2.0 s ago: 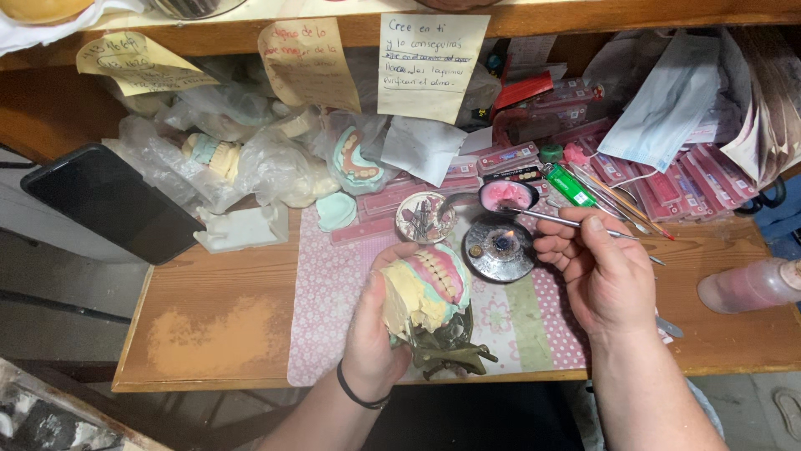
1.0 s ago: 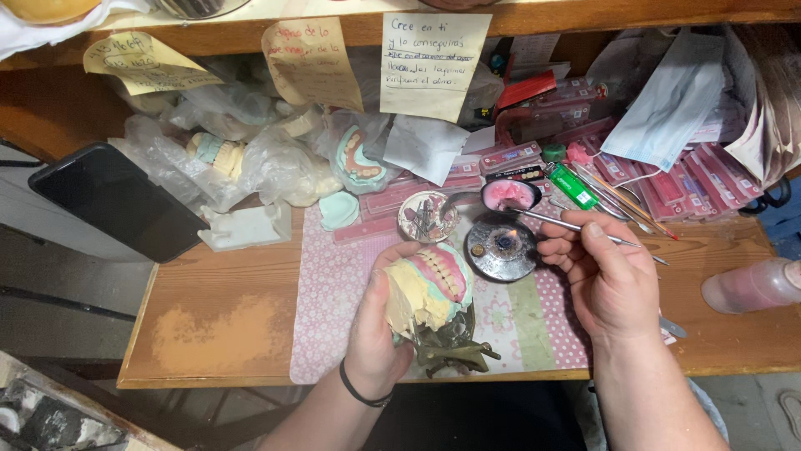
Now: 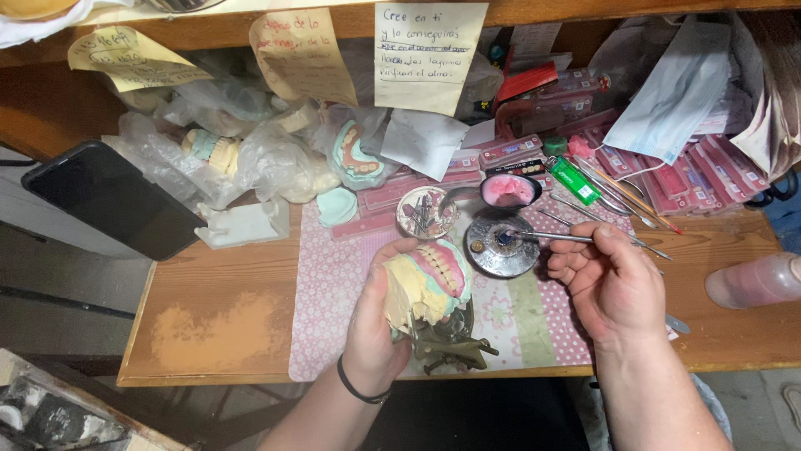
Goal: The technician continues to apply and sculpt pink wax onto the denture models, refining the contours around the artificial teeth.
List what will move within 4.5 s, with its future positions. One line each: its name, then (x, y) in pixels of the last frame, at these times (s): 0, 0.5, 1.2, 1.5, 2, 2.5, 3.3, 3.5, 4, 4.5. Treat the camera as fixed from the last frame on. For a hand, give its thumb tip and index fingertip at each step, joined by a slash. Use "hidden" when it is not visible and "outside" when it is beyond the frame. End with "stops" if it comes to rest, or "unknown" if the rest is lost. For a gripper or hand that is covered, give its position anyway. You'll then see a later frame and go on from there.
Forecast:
metal wax spatula: (582, 239) (581, 242) (548, 279) (546, 281) (541, 283) (539, 285) (542, 272) (543, 279) (590, 235) (593, 220)
right hand: (600, 232)/(576, 232) (601, 236)/(578, 235) (574, 273)/(549, 273) (570, 274)/(544, 273) (569, 281)/(546, 277) (568, 285)/(541, 280) (568, 268)/(540, 265) (572, 273)/(543, 272) (606, 229)/(578, 223) (605, 219)/(589, 211)

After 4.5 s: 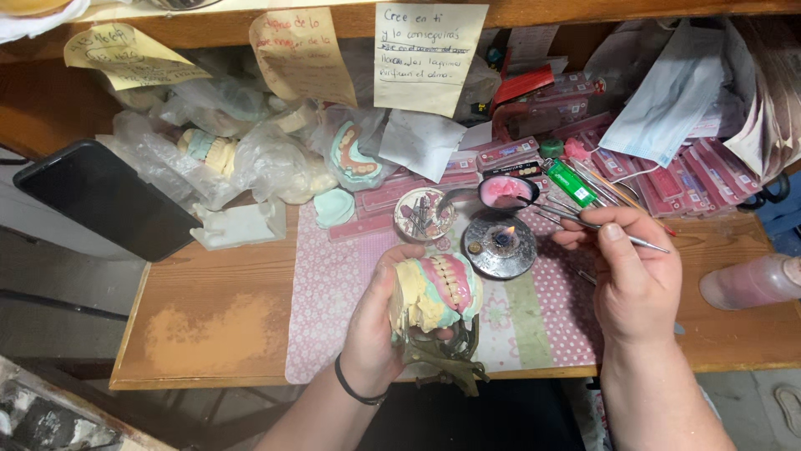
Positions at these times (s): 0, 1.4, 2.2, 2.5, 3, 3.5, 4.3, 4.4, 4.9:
metal wax spatula: (592, 225) (580, 240) (549, 281) (548, 286) (545, 279) (548, 277) (553, 294) (550, 302) (549, 292)
right hand: (604, 224)/(588, 216) (604, 233)/(578, 233) (585, 277)/(555, 275) (581, 282)/(553, 278) (573, 276)/(548, 274) (576, 270)/(548, 271) (587, 297)/(556, 288) (581, 302)/(552, 296) (576, 291)/(550, 286)

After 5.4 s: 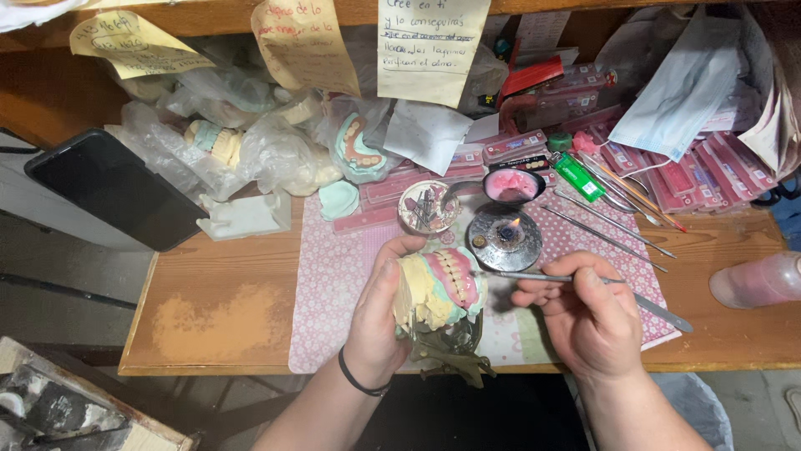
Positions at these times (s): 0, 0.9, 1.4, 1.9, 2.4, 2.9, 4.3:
denture model on articulator: (439, 303) (438, 300) (439, 301) (440, 299) (427, 299) (383, 325) (420, 308)
metal wax spatula: (552, 278) (555, 280) (592, 244) (598, 223) (579, 289) (481, 335) (602, 291)
left hand: (393, 263)/(421, 247) (392, 264)/(419, 243) (393, 264)/(421, 243) (393, 265)/(420, 244) (376, 275)/(397, 238) (387, 414)/(305, 346) (445, 375)/(390, 258)
right hand: (582, 274)/(550, 270) (583, 281)/(555, 274) (617, 246)/(587, 235) (612, 223)/(594, 216) (580, 311)/(560, 298) (433, 403)/(473, 357) (526, 279)/(594, 275)

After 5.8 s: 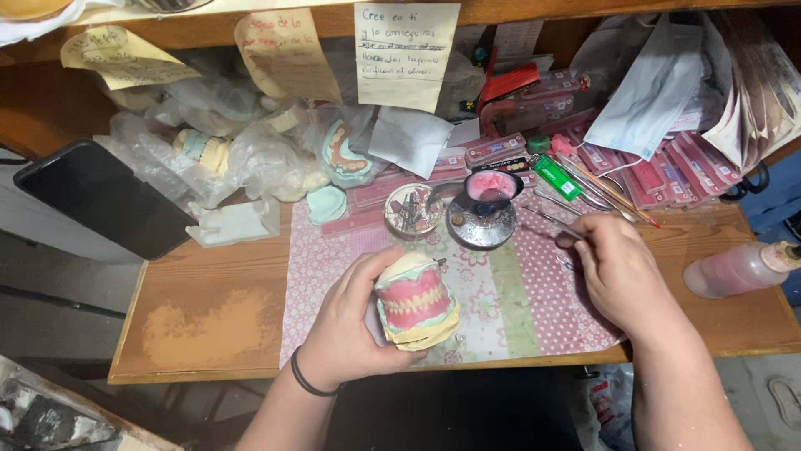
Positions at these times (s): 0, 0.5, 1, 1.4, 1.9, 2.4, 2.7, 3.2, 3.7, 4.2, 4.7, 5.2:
denture model on articulator: (416, 302) (416, 304) (411, 312) (417, 313) (435, 313) (437, 315) (434, 315) (431, 311) (432, 307) (427, 304) stops
metal wax spatula: (569, 229) (548, 237) (559, 243) (559, 243) (559, 243) (559, 243) (559, 243) (559, 243) (563, 244) (567, 292) (535, 295) (526, 291)
left hand: (423, 348)/(399, 251) (424, 346)/(404, 254) (416, 354)/(402, 262) (421, 362)/(401, 266) (433, 359)/(414, 278) (433, 355)/(415, 277) (432, 355)/(413, 274) (434, 345)/(421, 272) (421, 336)/(421, 270) (423, 335)/(417, 266) stops
right hand: (579, 242)/(577, 231) (557, 249)/(555, 236) (506, 304)/(504, 260) (444, 357)/(448, 275) (463, 373)/(493, 284) (460, 376)/(498, 295) (459, 369)/(495, 295) (461, 357)/(481, 289) (586, 259)/(566, 258) (534, 292)/(544, 273) (536, 293)/(520, 293) (527, 287)/(511, 288)

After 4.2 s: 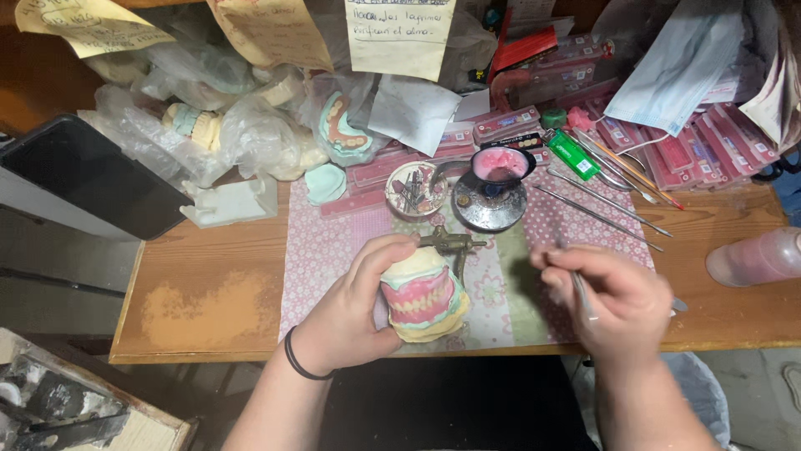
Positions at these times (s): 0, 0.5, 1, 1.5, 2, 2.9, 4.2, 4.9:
metal wax spatula: (576, 281) (541, 283) (531, 278) (529, 281) (531, 277) (545, 272) (628, 229) (613, 232)
left hand: (420, 322)/(414, 250) (414, 319)/(409, 244) (415, 321)/(409, 248) (415, 321)/(408, 248) (417, 323)/(409, 247) (404, 318)/(409, 246) (411, 327)/(401, 250) (416, 328)/(391, 249)
right hand: (541, 279)/(552, 260) (543, 281)/(525, 280) (532, 274)/(516, 274) (534, 278)/(517, 277) (532, 273)/(516, 275) (561, 269)/(538, 270) (644, 228)/(623, 221) (632, 222)/(608, 217)

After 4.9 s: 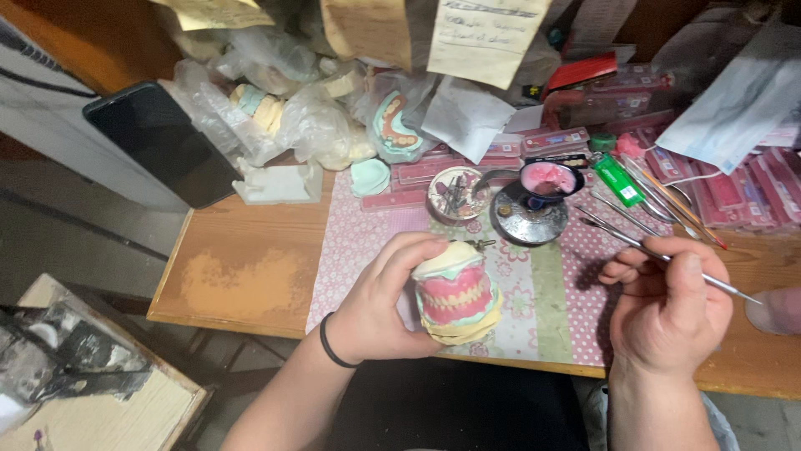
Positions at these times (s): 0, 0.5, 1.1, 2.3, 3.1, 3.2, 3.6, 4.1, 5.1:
denture model on articulator: (457, 292) (483, 282) (471, 272) (465, 274) stops
metal wax spatula: (667, 259) (655, 214) (657, 290) (612, 255) stops
small piece of pink wax: hidden hidden hidden hidden (678, 122) (656, 133) (574, 174) (567, 181) (567, 181)
left hand: (450, 328)/(440, 247) (489, 348)/(465, 225) (486, 326)/(453, 220) (475, 324)/(452, 223) (476, 324)/(454, 225) (476, 325)/(454, 228) (478, 323)/(455, 225) (476, 322)/(454, 224) (473, 331)/(448, 224)
right hand: (684, 253)/(657, 246) (680, 206)/(652, 206) (657, 262)/(635, 251) (626, 140)/(642, 153) (673, 133)/(674, 129) (651, 144)/(655, 133) (588, 175)/(576, 161) (612, 162)/(605, 151) (657, 143)/(668, 132)

